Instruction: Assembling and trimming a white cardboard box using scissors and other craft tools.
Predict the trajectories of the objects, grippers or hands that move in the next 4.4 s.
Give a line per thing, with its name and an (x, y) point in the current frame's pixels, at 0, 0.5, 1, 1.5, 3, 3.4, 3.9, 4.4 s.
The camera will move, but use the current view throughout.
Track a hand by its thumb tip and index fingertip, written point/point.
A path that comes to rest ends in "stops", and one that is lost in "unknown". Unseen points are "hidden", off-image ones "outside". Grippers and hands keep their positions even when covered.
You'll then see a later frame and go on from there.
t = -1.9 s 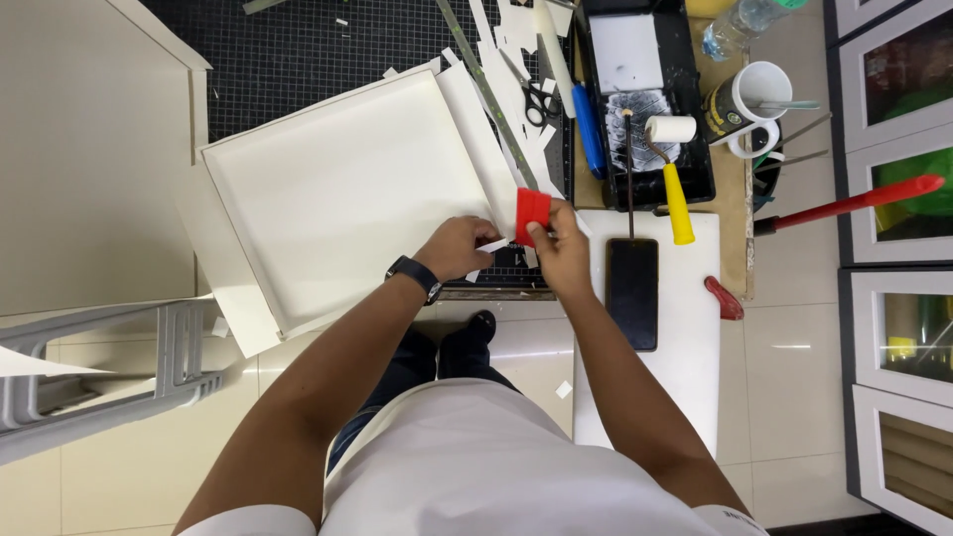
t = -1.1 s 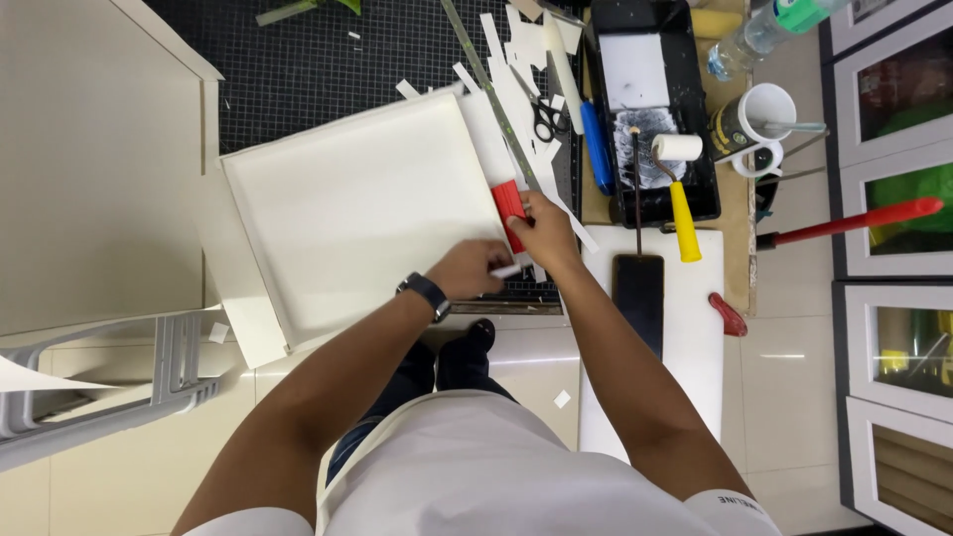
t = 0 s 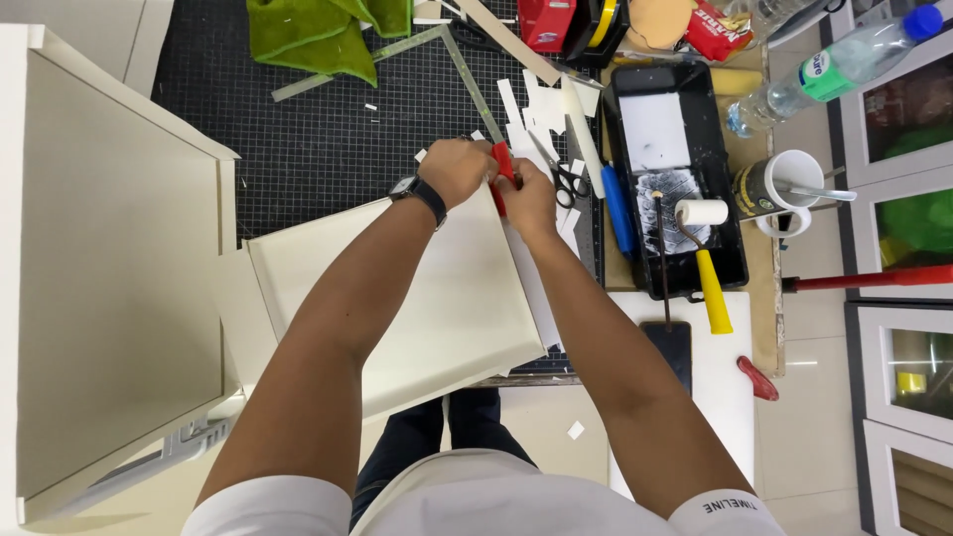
red plastic scraper: (503, 176) (494, 181) (505, 172) (489, 202) (639, 373) stops
black-handled scissors: (561, 176) (561, 176) (561, 176) (561, 176) (561, 176) (560, 173) (563, 179) (606, 258)
left hand: (481, 172)/(483, 180) (475, 177)/(485, 103) (473, 226)/(478, 199) (491, 250)/(486, 215) (474, 407)/(483, 370) (489, 365)/(490, 342) (499, 258)/(504, 241) (527, 253)/(556, 212)
right hand: (498, 179)/(501, 167) (496, 187)/(499, 171) (505, 174)/(518, 160) (496, 195)/(506, 180) (612, 318)/(637, 287) (567, 212)/(578, 196) (569, 200)/(584, 196) (609, 289)/(620, 281)

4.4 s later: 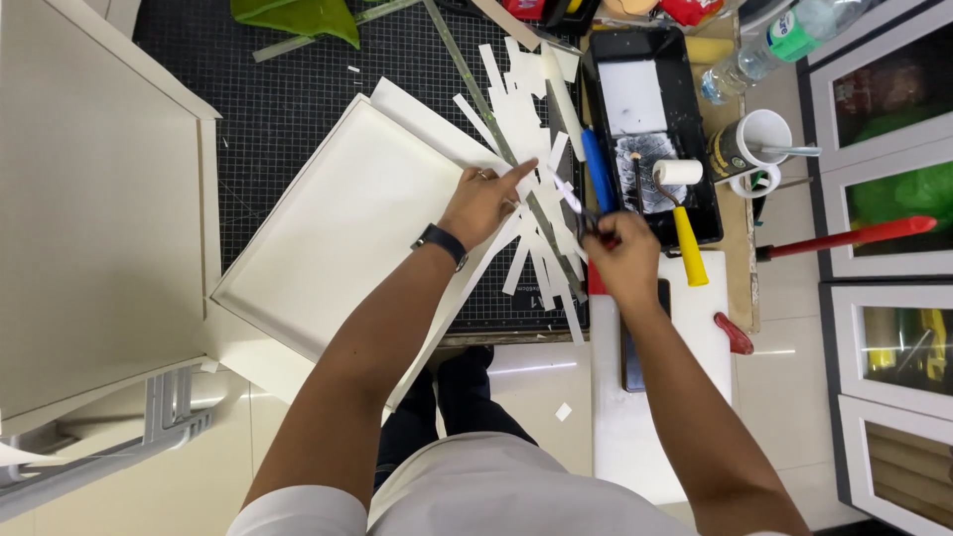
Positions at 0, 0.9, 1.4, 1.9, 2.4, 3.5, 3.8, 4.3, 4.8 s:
shallow white cardboard box: (366, 249) (356, 262) (356, 261) (354, 259) (356, 263) (352, 272) (350, 273) (364, 287) (364, 293)
black-handled scissors: (584, 216) (547, 304) (547, 300) (555, 298) (585, 275) (534, 305) (534, 299) (562, 280) (477, 216)
left hand: (506, 209)/(533, 166) (507, 284)/(536, 243) (506, 284)/(536, 241) (494, 255)/(535, 242) (493, 257)/(539, 212) (517, 276)/(525, 281) (515, 279)/(524, 285) (515, 314)/(521, 313) (428, 169)/(440, 116)
right hand: (586, 240)/(597, 231) (551, 333)/(566, 322) (554, 327)/(560, 323) (547, 321)/(559, 329) (560, 286)/(557, 288) (530, 327)/(552, 316) (530, 322)/(549, 311) (547, 298)/(567, 304) (477, 241)/(494, 237)

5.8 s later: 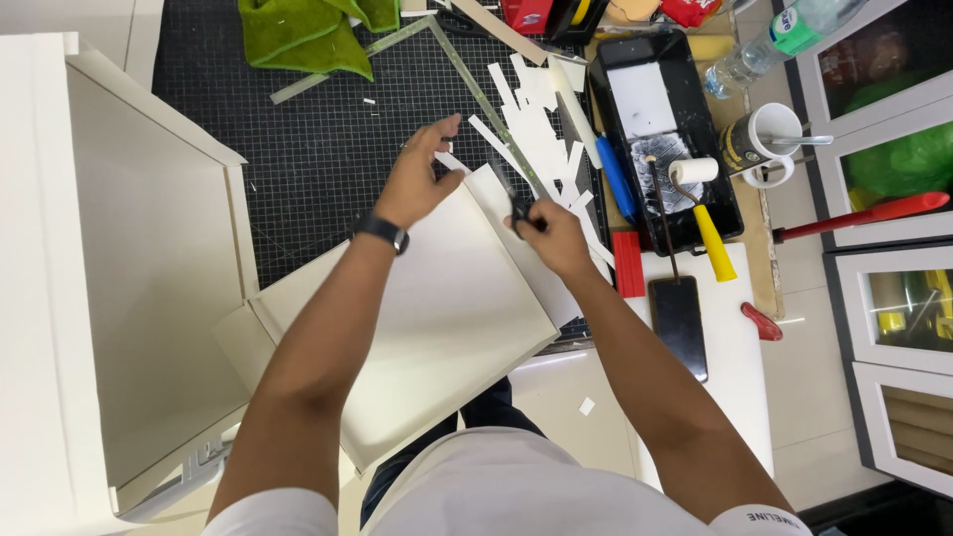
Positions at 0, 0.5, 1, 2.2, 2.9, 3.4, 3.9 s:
shallow white cardboard box: (405, 316) (421, 308) (416, 272) (401, 308) (403, 297) (394, 304) (383, 300)
black-handled scissors: (517, 205) (611, 239) (614, 271) (544, 371) (547, 363) (568, 276) (549, 215)
left hand: (462, 176)/(461, 123) (535, 248)/(521, 227) (506, 352)/(526, 332) (508, 392)/(509, 388) (509, 403)/(512, 397) (460, 404)/(465, 361) (492, 210)/(479, 156)
right hand: (519, 223)/(529, 223) (593, 241)/(592, 252) (598, 281)/(608, 291) (546, 377)/(561, 365) (535, 359)/(554, 363) (565, 296)/(582, 293) (558, 238)/(570, 224)

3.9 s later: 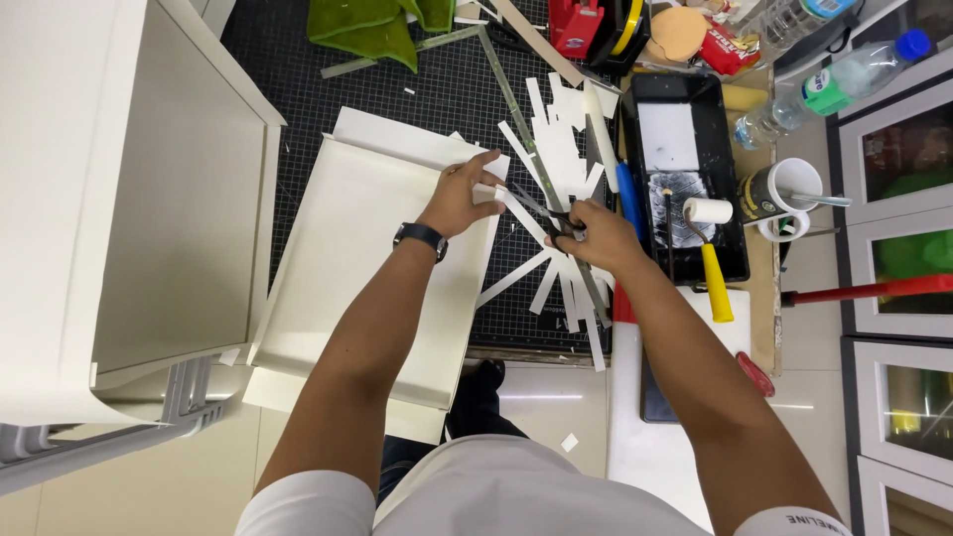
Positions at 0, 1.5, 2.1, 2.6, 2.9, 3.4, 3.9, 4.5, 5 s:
shallow white cardboard box: (381, 272) (382, 271) (389, 285) (402, 286) (423, 250) (418, 257) (417, 252) stops
black-handled scissors: (554, 219) (537, 220) (538, 212) (569, 212) (587, 206) (463, 164) (422, 136) (419, 129) (443, 142)
left hand: (501, 207)/(498, 153) (494, 193)/(504, 186) (519, 195)/(527, 194) (534, 194)/(541, 191) (538, 181)/(540, 167) (388, 148)/(353, 87) (370, 124)/(357, 87) (370, 117)/(347, 77) (370, 180)/(333, 119)
right hand: (559, 242)/(573, 231) (537, 240)/(547, 234) (542, 242)/(557, 227) (552, 226)/(570, 229) (571, 215)/(587, 226) (465, 188)/(493, 179) (433, 159)/(448, 145) (433, 150)/(445, 141) (462, 161)/(466, 129)

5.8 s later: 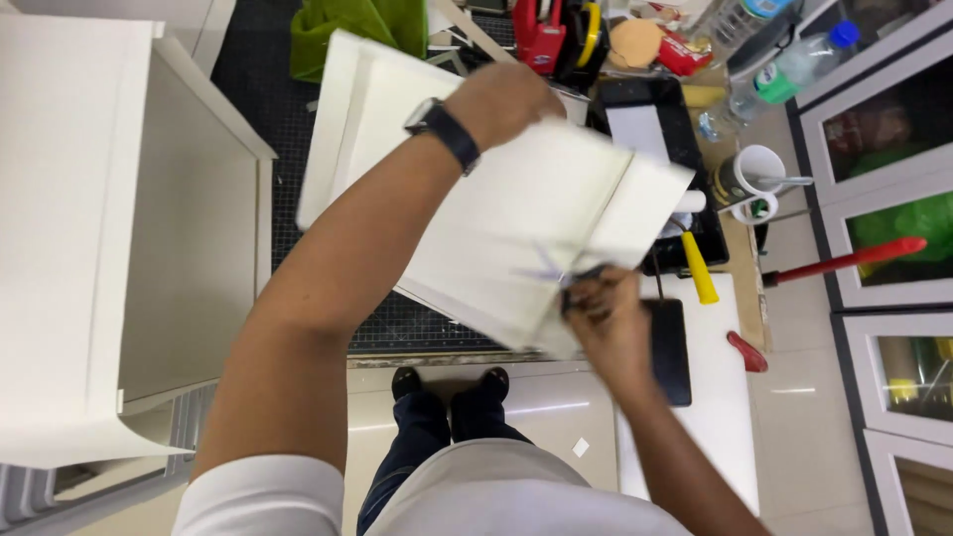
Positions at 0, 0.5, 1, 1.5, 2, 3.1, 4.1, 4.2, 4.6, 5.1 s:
shallow white cardboard box: (484, 194) (432, 218) (432, 221) (438, 248) (435, 259) (437, 260) (439, 268) stops
black-handled scissors: (570, 281) (607, 333) (561, 342) (543, 346) (535, 349) (584, 295) (569, 286) stops
thin dark paintbrush: (654, 241) (654, 241) (654, 241) (654, 241) (654, 241) (654, 241) (661, 237) (672, 230) (690, 214) (681, 173)
left hand: (539, 118)/(559, 118) (514, 255)/(536, 252) (516, 331)/(509, 324) (513, 351)/(517, 341) (517, 367)/(515, 357) (508, 382)/(502, 375) (536, 267)/(518, 228) (547, 262)/(527, 220) (545, 265)/(538, 220) (546, 264)/(539, 220)
right hand: (567, 307)/(600, 277) (578, 358)/(609, 340) (552, 363)/(571, 363) (546, 360)/(562, 350) (543, 360)/(557, 350) (573, 312)/(601, 310) (679, 276)/(686, 267) (691, 261)/(697, 253) (702, 204)/(696, 209) (696, 157)/(682, 169)

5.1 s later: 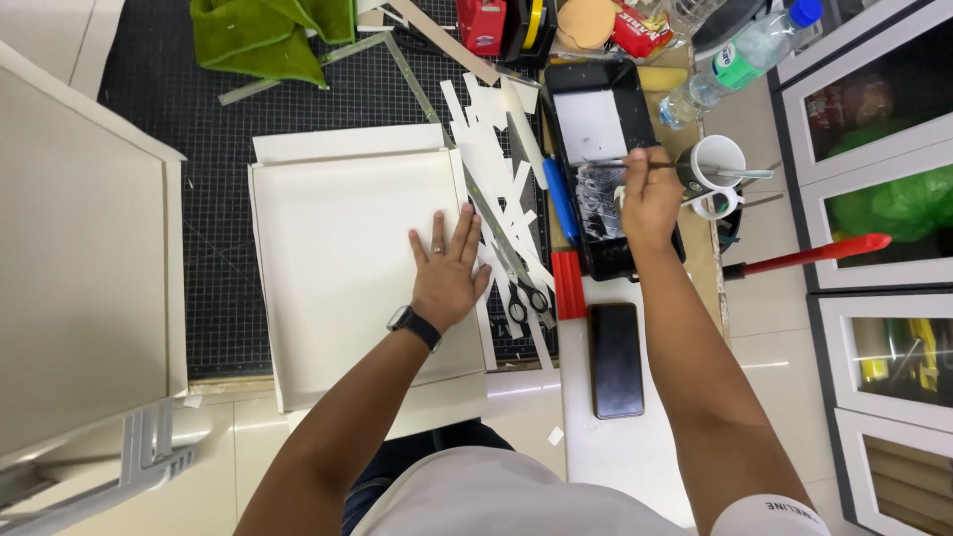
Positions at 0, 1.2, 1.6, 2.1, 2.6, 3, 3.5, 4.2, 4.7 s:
thin dark paintbrush: (633, 165) (481, 177) (472, 171) (480, 162) (328, 181) (267, 180) (265, 169) (411, 168) (595, 215)
green cloth: (268, 36) (268, 36) (268, 36) (268, 36) (268, 36) (268, 36) (268, 36) (268, 36) (288, 19)
left hand: (486, 269)/(478, 220) (457, 171)/(427, 112) (456, 173)/(423, 112) (450, 170)/(419, 104) (263, 188)/(204, 128) (258, 186)/(190, 135) (257, 188)/(191, 137) (283, 43)/outside (225, 35)/(240, 25)
right hand: (639, 152)/(626, 164) (478, 170)/(470, 170) (465, 164)/(459, 163) (477, 154)/(468, 153) (319, 175)/(311, 170) (256, 177)/(252, 176) (255, 166)/(254, 168) (422, 171)/(416, 162) (595, 213)/(594, 205)

